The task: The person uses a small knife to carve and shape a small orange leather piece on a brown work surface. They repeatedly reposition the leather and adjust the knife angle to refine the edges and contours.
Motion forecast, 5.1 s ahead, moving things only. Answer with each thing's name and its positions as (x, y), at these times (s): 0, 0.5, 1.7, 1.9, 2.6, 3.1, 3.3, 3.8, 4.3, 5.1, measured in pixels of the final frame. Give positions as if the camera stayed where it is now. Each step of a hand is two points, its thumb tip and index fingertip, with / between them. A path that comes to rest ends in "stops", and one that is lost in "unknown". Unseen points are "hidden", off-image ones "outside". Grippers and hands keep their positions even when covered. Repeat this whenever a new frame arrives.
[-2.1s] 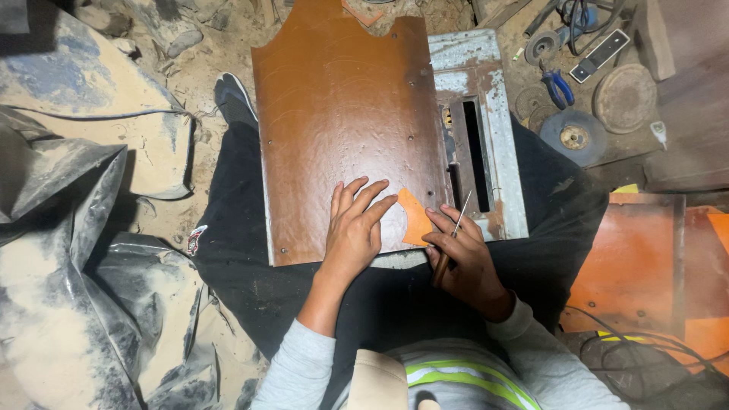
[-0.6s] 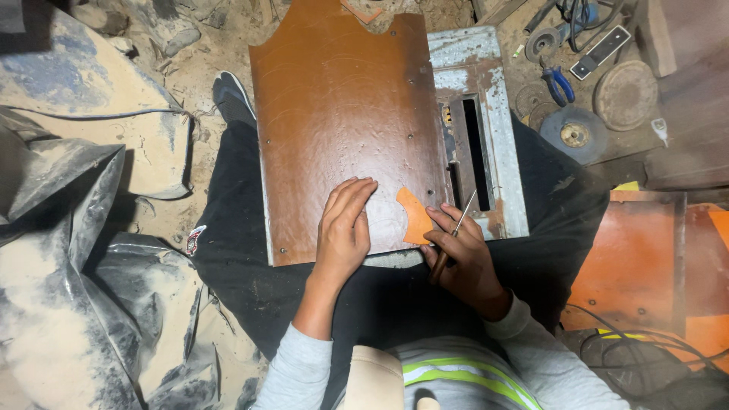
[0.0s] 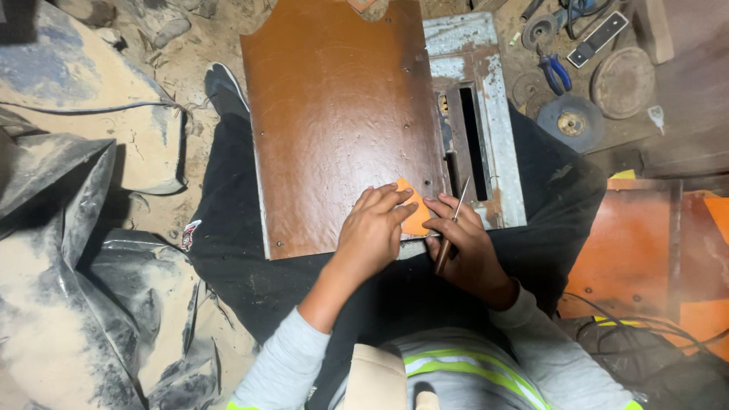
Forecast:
small wooden-handled knife: (451, 230) (450, 228) (460, 189) (459, 192) (459, 194) (460, 213) (444, 219) (442, 222) (442, 222) (467, 202)
left hand: (395, 223)/(412, 206) (383, 213)/(408, 199) (419, 238)/(415, 206) (418, 237)/(416, 207) (418, 239)/(417, 211) (411, 238)/(416, 210) (392, 230)/(417, 211) (399, 234)/(418, 207) (411, 236)/(416, 210) (414, 237)/(416, 207)
right hand: (429, 242)/(428, 227) (421, 242)/(426, 230) (448, 187)/(442, 180) (448, 192)/(442, 184) (450, 193)/(442, 187) (442, 199)/(433, 189) (426, 235)/(424, 213) (424, 239)/(426, 226) (424, 239)/(425, 226) (461, 204)/(447, 185)

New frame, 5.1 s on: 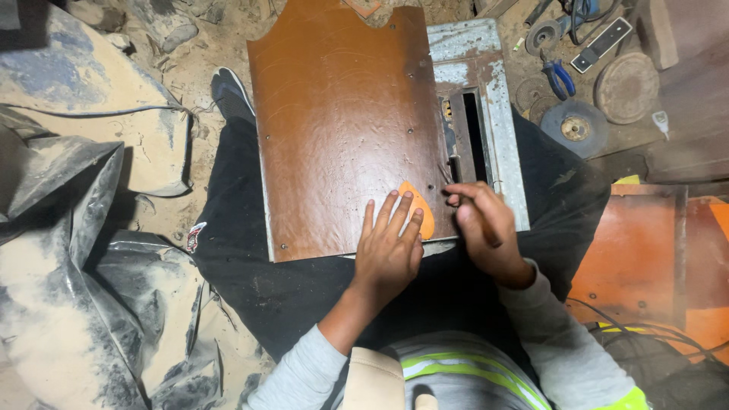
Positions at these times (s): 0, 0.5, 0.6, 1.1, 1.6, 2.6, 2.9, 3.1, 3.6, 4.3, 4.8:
small wooden-handled knife: (469, 206) (458, 196) (458, 196) (463, 238) (469, 275) (453, 264) (457, 269) (511, 248) (427, 168) (410, 184) (409, 158)
left hand: (417, 241)/(419, 211) (422, 239)/(419, 212) (423, 240)/(421, 212) (421, 237)/(420, 211) (401, 222)/(418, 211) (411, 228)/(418, 216) (403, 229)/(418, 213) (409, 233)/(418, 219) (457, 248)/(440, 221) (456, 247)/(446, 238) (450, 231)/(438, 215)
right hand: (464, 209)/(449, 189) (444, 188)/(439, 190) (443, 188)/(438, 190) (453, 235)/(453, 237) (449, 271)/(445, 264) (434, 261)/(432, 254) (444, 267)/(450, 268) (481, 239)/(480, 235) (410, 183)/(412, 186) (399, 195)/(413, 196) (393, 172)/(396, 170)

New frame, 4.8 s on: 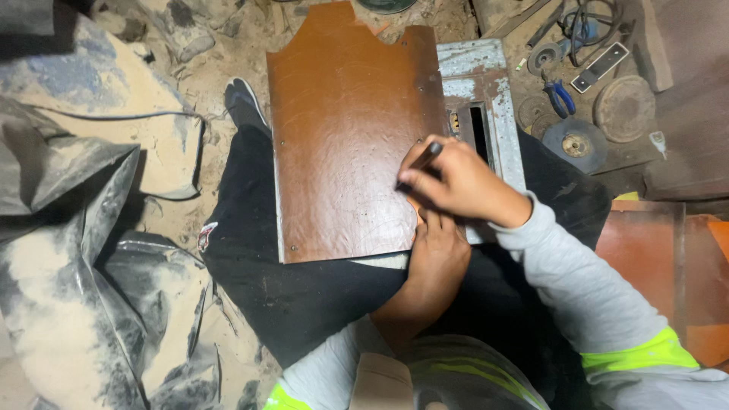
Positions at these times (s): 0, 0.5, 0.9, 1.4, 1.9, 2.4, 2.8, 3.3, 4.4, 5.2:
small orange leather piece: (417, 210) (419, 203) (420, 205) (414, 207) (423, 253) (449, 227) (445, 222) (447, 213) (444, 214) (442, 218)
small wooden-handled knife: (418, 166) (414, 153) (443, 145) (517, 200) (538, 222) (478, 242) (471, 241) (471, 232) (465, 240) (463, 251)
left hand: (454, 240)/(442, 224) (450, 229)/(439, 211) (450, 230)/(439, 215) (421, 250)/(419, 228) (396, 246)/(402, 235) (439, 203)/(457, 191) (376, 192)/(384, 179) (356, 198)/(360, 189) (296, 211)/(279, 192) (319, 223)/(306, 203)
right hand: (402, 178)/(405, 177) (401, 166)/(409, 167) (428, 148)/(437, 152) (504, 199)/(497, 205) (525, 214)/(512, 211) (451, 254)/(457, 232) (446, 260)/(451, 237) (445, 250)/(450, 227) (445, 248)/(446, 227) (443, 253)/(446, 233)

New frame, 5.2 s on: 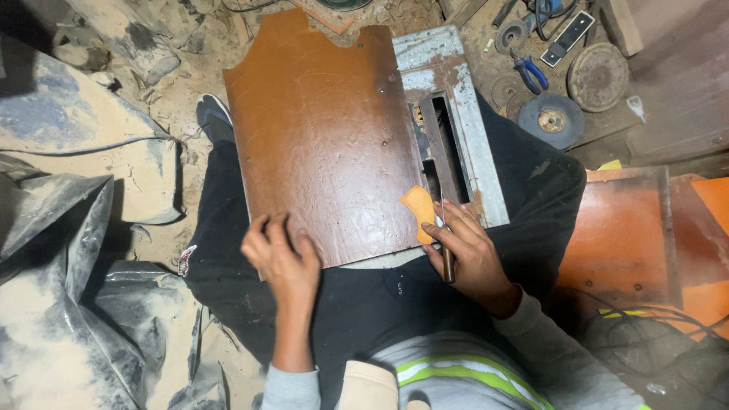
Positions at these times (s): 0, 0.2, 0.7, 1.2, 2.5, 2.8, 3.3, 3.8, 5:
small orange leather piece: (421, 212) (421, 212) (420, 209) (422, 208) (421, 208) (414, 178) (411, 168) (418, 192) (419, 185)
small wooden-handled knife: (445, 243) (447, 241) (450, 233) (451, 226) (450, 231) (436, 209) (426, 202) (443, 220) (443, 202)
brown board with curved cutouts: (326, 147) (326, 147) (326, 147) (326, 147) (326, 147) (327, 145) (332, 160) (338, 182) (335, 181)
left hand: (299, 232)/(283, 214) (340, 227)/(334, 207) (312, 217)/(306, 201) (341, 220)/(341, 204) (320, 202)/(318, 178) (278, 200)/(259, 179) (272, 220)/(250, 202) (278, 234)/(253, 215) (351, 200)/(356, 186)
right hand: (426, 247)/(426, 227) (426, 247)/(426, 226) (425, 248)/(429, 222) (436, 233)/(431, 213) (428, 241)/(429, 220) (421, 208)/(423, 195) (414, 186)/(422, 187) (425, 212)/(435, 207) (428, 201)/(429, 174)

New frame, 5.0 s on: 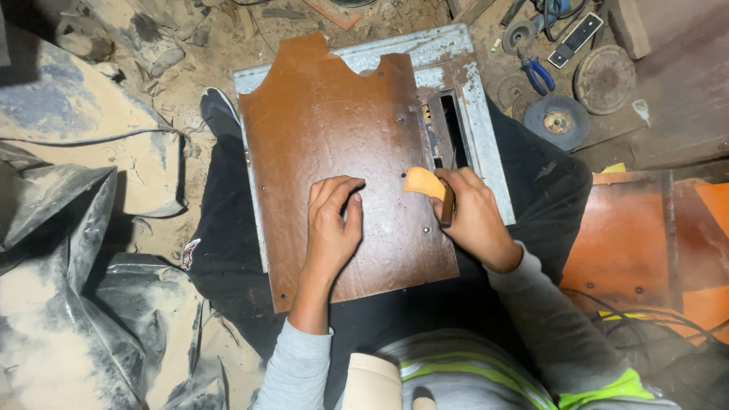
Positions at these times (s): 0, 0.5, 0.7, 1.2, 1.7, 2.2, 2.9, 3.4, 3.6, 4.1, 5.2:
small orange leather piece: (424, 183) (404, 189) (406, 185) (404, 183) (405, 178) (405, 178) (404, 183) (405, 190) (404, 191) stops
small wooden-handled knife: (448, 200) (432, 197) (445, 196) (429, 204) (424, 199) (426, 203) (425, 209) (427, 214) stops
left hand: (356, 196)/(361, 183) (373, 176)/(380, 163) (368, 170)/(384, 158) (369, 174)/(396, 159) (370, 171)/(395, 156) (367, 168)/(387, 155) (369, 172)/(390, 161) (365, 180)/(387, 170) (364, 180)/(383, 165) (261, 197)/(252, 178) (358, 201)/(372, 176)
right hand: (433, 200)/(435, 172) (418, 189)/(407, 182) (425, 195)/(432, 182) (414, 210)/(414, 190) (407, 206)/(411, 186) (413, 208)/(412, 190) (406, 211)/(409, 194) (414, 219)/(411, 203) stops

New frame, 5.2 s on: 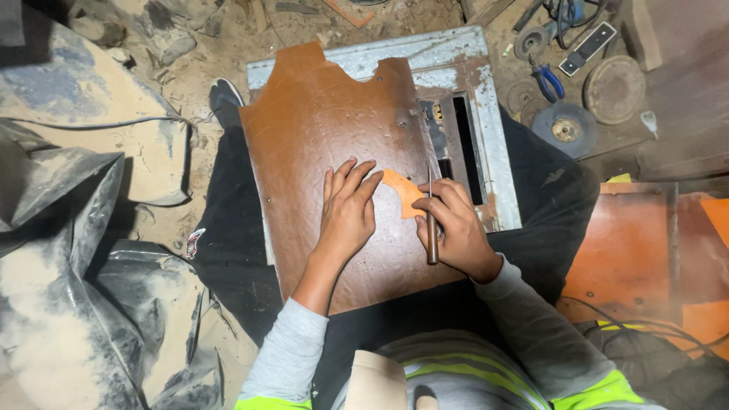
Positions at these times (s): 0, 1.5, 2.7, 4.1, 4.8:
small orange leather piece: (406, 192) (412, 194) (415, 202) stops
small wooden-handled knife: (432, 219) (438, 221) (447, 223) (443, 225) (448, 222)
left hand: (364, 198)/(379, 174) (369, 202)/(389, 175) (376, 205)/(393, 179) (323, 177)/(323, 152) (339, 188)/(349, 169)
right hand: (418, 220)/(418, 207) (431, 224)/(423, 208) stops

